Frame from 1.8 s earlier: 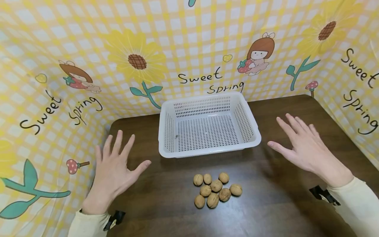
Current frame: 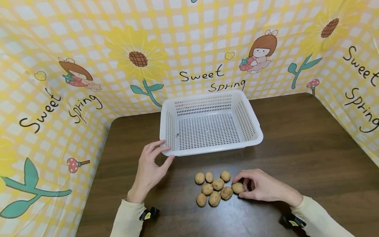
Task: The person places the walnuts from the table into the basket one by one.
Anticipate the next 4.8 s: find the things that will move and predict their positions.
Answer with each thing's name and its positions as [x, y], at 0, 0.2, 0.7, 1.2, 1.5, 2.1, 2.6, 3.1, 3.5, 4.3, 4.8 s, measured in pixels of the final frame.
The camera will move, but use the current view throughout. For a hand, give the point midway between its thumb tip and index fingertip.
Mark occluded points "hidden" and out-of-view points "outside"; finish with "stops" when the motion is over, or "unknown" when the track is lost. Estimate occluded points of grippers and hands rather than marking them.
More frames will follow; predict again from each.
light brown walnut: [238, 188] [238, 188] [238, 176] [234, 154] [225, 140] [210, 114] [211, 104] [208, 112] [211, 118] stops
right hand: [228, 189] [228, 188] [230, 177] [226, 155] [219, 141] [204, 115] [202, 104] [201, 113] [204, 118] [205, 108] [209, 126]

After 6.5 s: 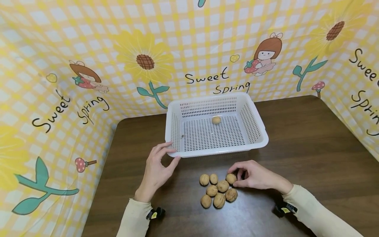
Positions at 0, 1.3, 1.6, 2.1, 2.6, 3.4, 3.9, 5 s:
light brown walnut: [231, 178] [232, 137] [227, 127] [220, 110] [214, 109] [210, 119] [211, 123] [210, 123]
right hand: [224, 179] [224, 138] [218, 129] [212, 111] [205, 110] [202, 119] [203, 123] [208, 136]

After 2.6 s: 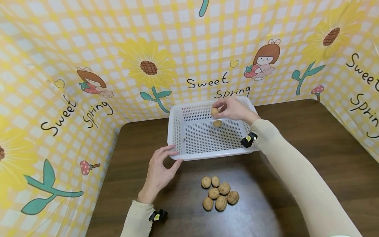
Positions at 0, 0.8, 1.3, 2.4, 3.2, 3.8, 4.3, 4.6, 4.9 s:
light brown walnut: [215, 112] [212, 122] [212, 126] stops
right hand: [206, 113] [203, 122] [204, 126] [209, 139] [207, 179] [206, 180] [207, 179] [207, 176] [207, 175]

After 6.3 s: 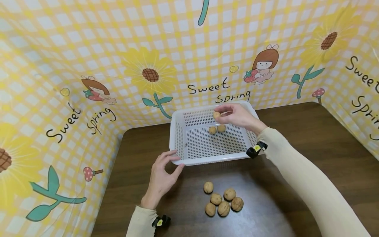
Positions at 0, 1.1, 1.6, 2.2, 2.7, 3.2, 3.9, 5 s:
light brown walnut: [217, 116] [217, 133] [217, 138] stops
light brown walnut: [230, 194] [230, 194] [230, 194] [230, 194] [230, 194] [230, 194] [229, 194] [230, 183]
right hand: [209, 115] [210, 133] [210, 137] [211, 126] [214, 161] [216, 185] [221, 191] [223, 182]

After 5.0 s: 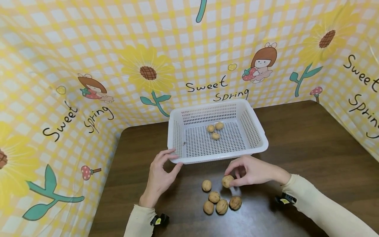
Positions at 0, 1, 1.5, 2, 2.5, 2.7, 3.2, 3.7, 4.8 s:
light brown walnut: [228, 181] [224, 144] [216, 119] [219, 121] [217, 130] [216, 130] [217, 131] [220, 132] [220, 132]
right hand: [221, 181] [219, 142] [211, 117] [211, 120] [210, 129] [209, 129] [209, 130] [209, 122] [227, 191]

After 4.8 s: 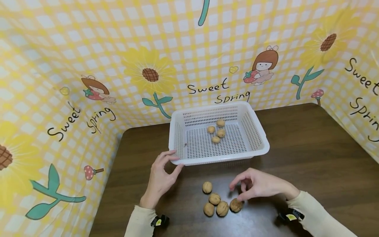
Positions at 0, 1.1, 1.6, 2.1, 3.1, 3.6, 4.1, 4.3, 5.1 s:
darker brown walnut: [236, 205] [235, 206] [234, 196] [235, 166] [216, 111] [217, 122] [218, 124] [218, 126] [219, 128]
right hand: [227, 193] [230, 205] [228, 194] [230, 165] [211, 110] [212, 120] [213, 123] [212, 125] [213, 118]

